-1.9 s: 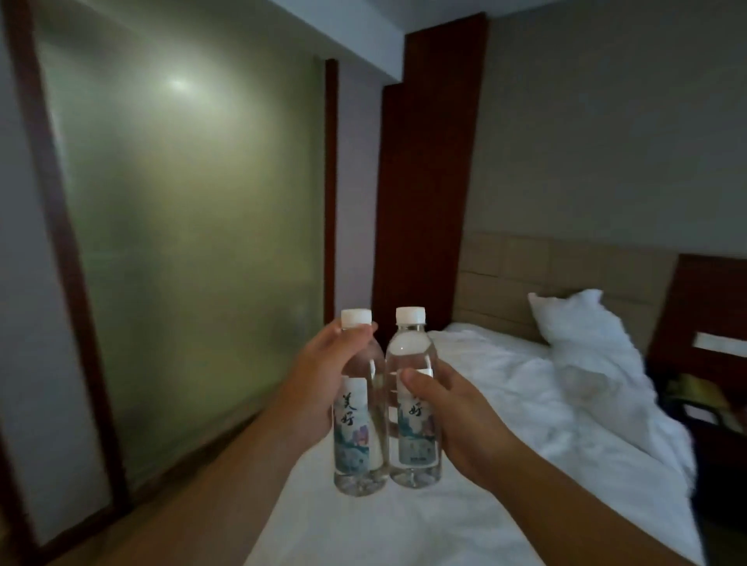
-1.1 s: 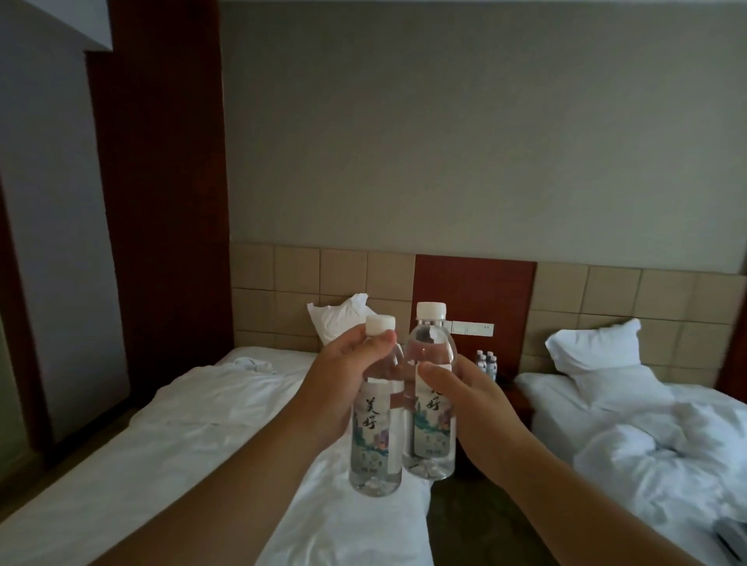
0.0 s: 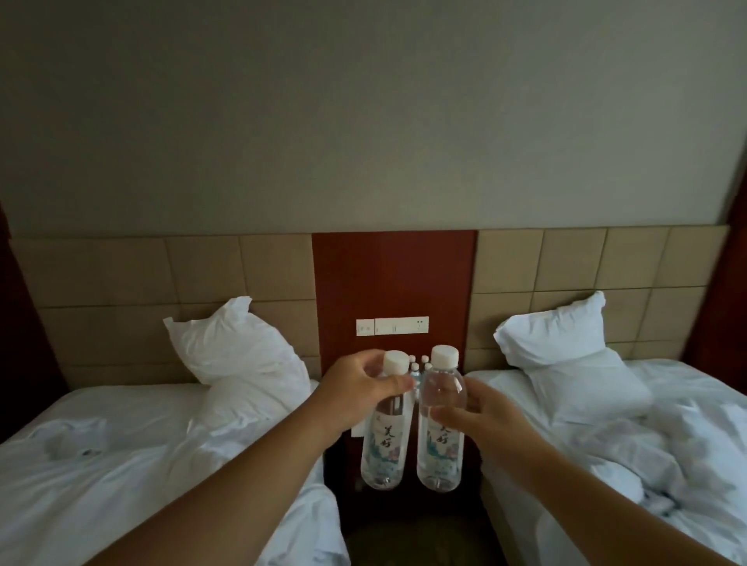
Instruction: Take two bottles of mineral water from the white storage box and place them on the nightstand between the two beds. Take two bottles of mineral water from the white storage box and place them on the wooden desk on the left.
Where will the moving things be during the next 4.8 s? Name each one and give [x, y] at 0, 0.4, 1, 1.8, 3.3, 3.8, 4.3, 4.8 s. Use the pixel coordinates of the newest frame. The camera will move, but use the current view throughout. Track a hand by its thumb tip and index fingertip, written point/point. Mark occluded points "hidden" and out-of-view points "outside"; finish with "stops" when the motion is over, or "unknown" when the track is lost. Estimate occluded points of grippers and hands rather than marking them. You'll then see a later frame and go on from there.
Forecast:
clear water bottle with white cap: [388, 425] [450, 348] [438, 333] [417, 361] [420, 352] hidden hidden hidden
clear water bottle with white cap: [441, 422] [479, 378] [464, 372] [433, 398] [432, 351] hidden hidden hidden
left hand: [416, 376]/[410, 354] [450, 340]/[444, 329] [436, 348]/[431, 340] [420, 382]/[413, 377] [350, 373]/[353, 373] [185, 460]/[196, 451] unknown
right hand: [429, 410]/[433, 387] [477, 361]/[482, 346] [460, 358]/[464, 345] [429, 388]/[433, 378] [375, 365]/[374, 368] [201, 380]/[200, 387] unknown

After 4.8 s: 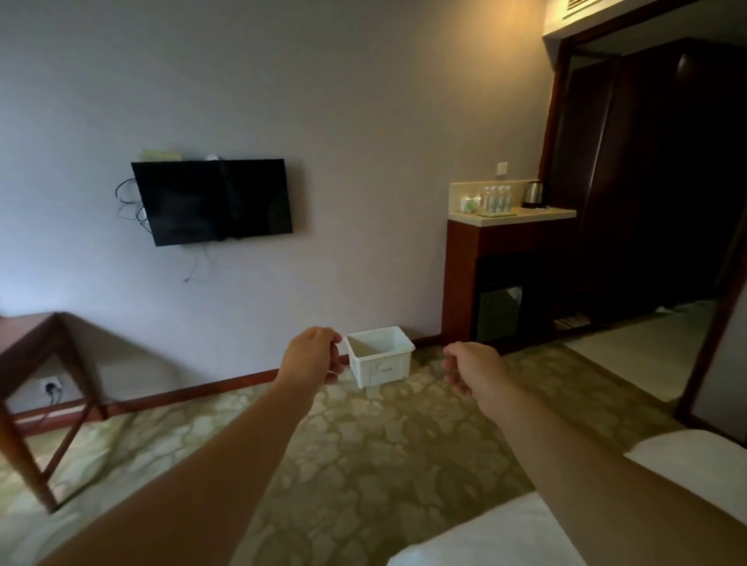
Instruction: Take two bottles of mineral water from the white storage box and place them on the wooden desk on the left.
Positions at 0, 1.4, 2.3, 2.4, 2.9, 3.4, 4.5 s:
clear water bottle with white cap: hidden hidden hidden [367, 345] [366, 373] [373, 360] [336, 250]
clear water bottle with white cap: hidden hidden hidden [380, 344] [382, 369] [382, 346] [343, 247]
left hand: [328, 340]/[340, 345] [342, 251]/[347, 252] [368, 333]/[371, 332] [370, 342]/[372, 342] [377, 375]/[372, 375] [376, 357]/[374, 358] [340, 243]/[332, 248]
right hand: [450, 351]/[441, 356] [378, 260]/[375, 262] [381, 335]/[379, 334] [380, 343]/[378, 342] [386, 371]/[383, 366] [384, 347]/[381, 348] [342, 245]/[338, 248]

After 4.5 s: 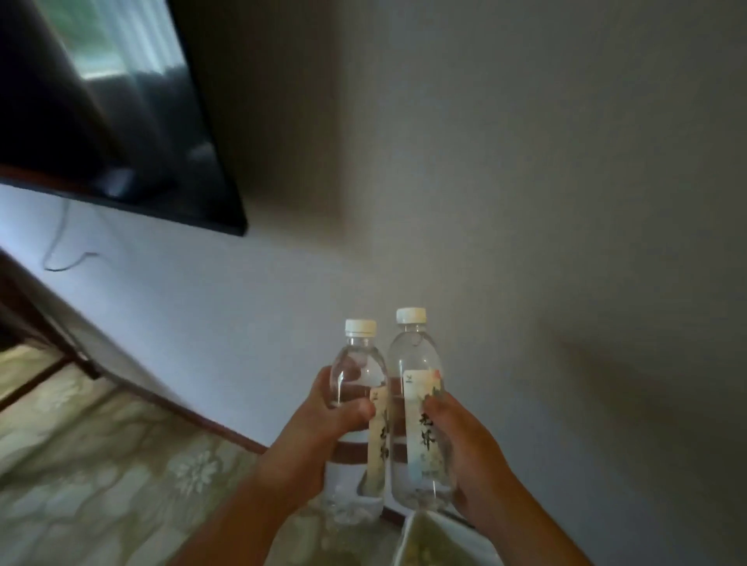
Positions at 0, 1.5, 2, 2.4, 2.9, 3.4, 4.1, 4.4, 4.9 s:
clear water bottle with white cap: [357, 426] outside outside outside outside outside outside outside hidden
clear water bottle with white cap: [418, 414] outside outside outside outside outside outside outside hidden
left hand: [384, 410]/[374, 371] outside outside outside outside outside outside outside outside
right hand: [414, 403]/[393, 395] outside outside outside outside outside outside outside outside

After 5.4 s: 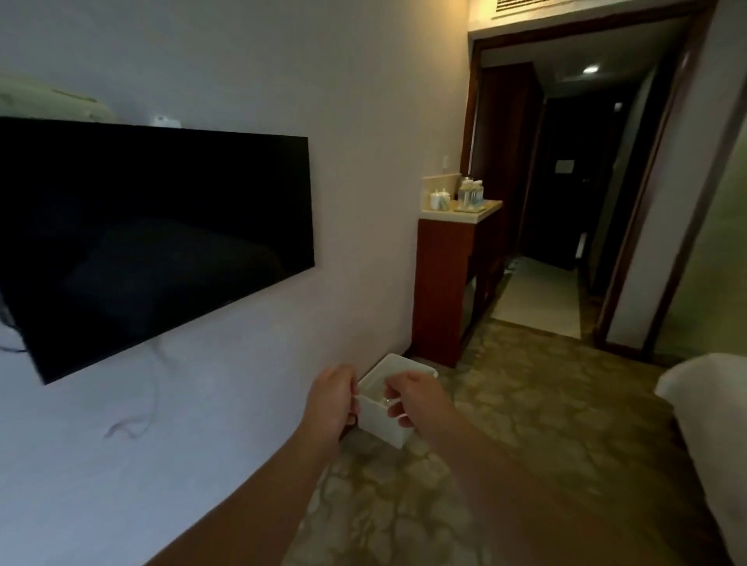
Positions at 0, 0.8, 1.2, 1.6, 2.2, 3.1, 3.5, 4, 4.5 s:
clear water bottle with white cap: hidden hidden hidden hidden [401, 408] [401, 408] [400, 415] [395, 386] [389, 307]
clear water bottle with white cap: hidden hidden hidden hidden hidden [401, 387] [402, 390] [400, 387] [392, 312]
left hand: [349, 380]/[356, 388] [418, 284]/[422, 287] [429, 273]/[433, 274] [407, 283]/[409, 288] [393, 365]/[398, 365] [397, 400]/[394, 407] [401, 431]/[391, 432] [398, 400]/[395, 401] [389, 321]/[379, 328]
right hand: [391, 380]/[385, 388] [449, 286]/[444, 289] [443, 272]/[442, 273] [417, 282]/[414, 285] [396, 361]/[395, 363] [397, 388]/[395, 385] [404, 396]/[400, 387] [400, 392]/[397, 392] [391, 305]/[384, 316]

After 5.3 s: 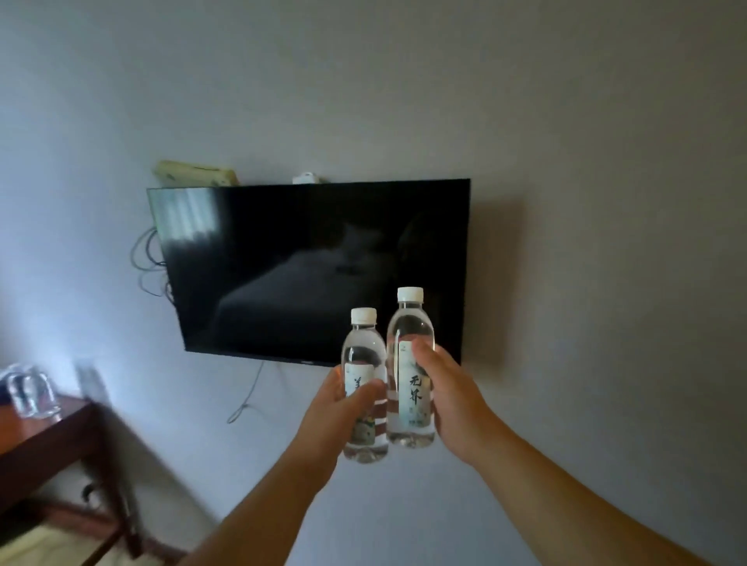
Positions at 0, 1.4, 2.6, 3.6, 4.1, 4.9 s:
clear water bottle with white cap: [364, 389] outside outside outside outside hidden
clear water bottle with white cap: [411, 371] outside [8, 401] [12, 397] [12, 397] hidden
left hand: [383, 387]/[374, 372] outside outside/[2, 387] outside [94, 361]/[86, 369] [247, 561]/outside
right hand: [415, 343]/[396, 346] outside outside/[24, 392] [14, 403]/[47, 392] [123, 373]/[124, 371] outside

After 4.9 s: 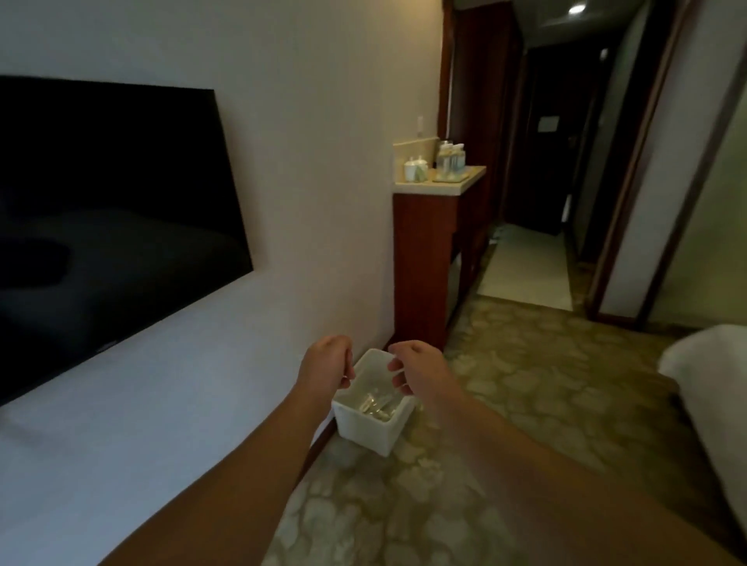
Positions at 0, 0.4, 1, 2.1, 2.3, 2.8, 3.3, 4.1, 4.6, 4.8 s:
clear water bottle with white cap: hidden hidden hidden [377, 363] [374, 382] [366, 425] [369, 433] [367, 422] [366, 379] [362, 355]
clear water bottle with white cap: hidden hidden hidden [377, 359] [373, 376] [364, 414] [362, 413] [368, 393] [373, 364] [370, 343]
left hand: [346, 349]/[349, 357] [402, 279]/[405, 284] [403, 262]/[407, 266] [362, 349]/[368, 348] [360, 371]/[367, 370] [367, 418]/[364, 417] [366, 428]/[359, 420] [377, 418]/[368, 416] [365, 369]/[362, 377] [360, 348]/[359, 352]
right hand: [394, 350]/[387, 355] [441, 281]/[434, 282] [431, 259]/[428, 260] [367, 343]/[365, 344] [364, 368]/[363, 371] [370, 411]/[367, 410] [372, 412]/[363, 408] [359, 381]/[357, 393] [365, 359]/[364, 361] [359, 338]/[358, 345]

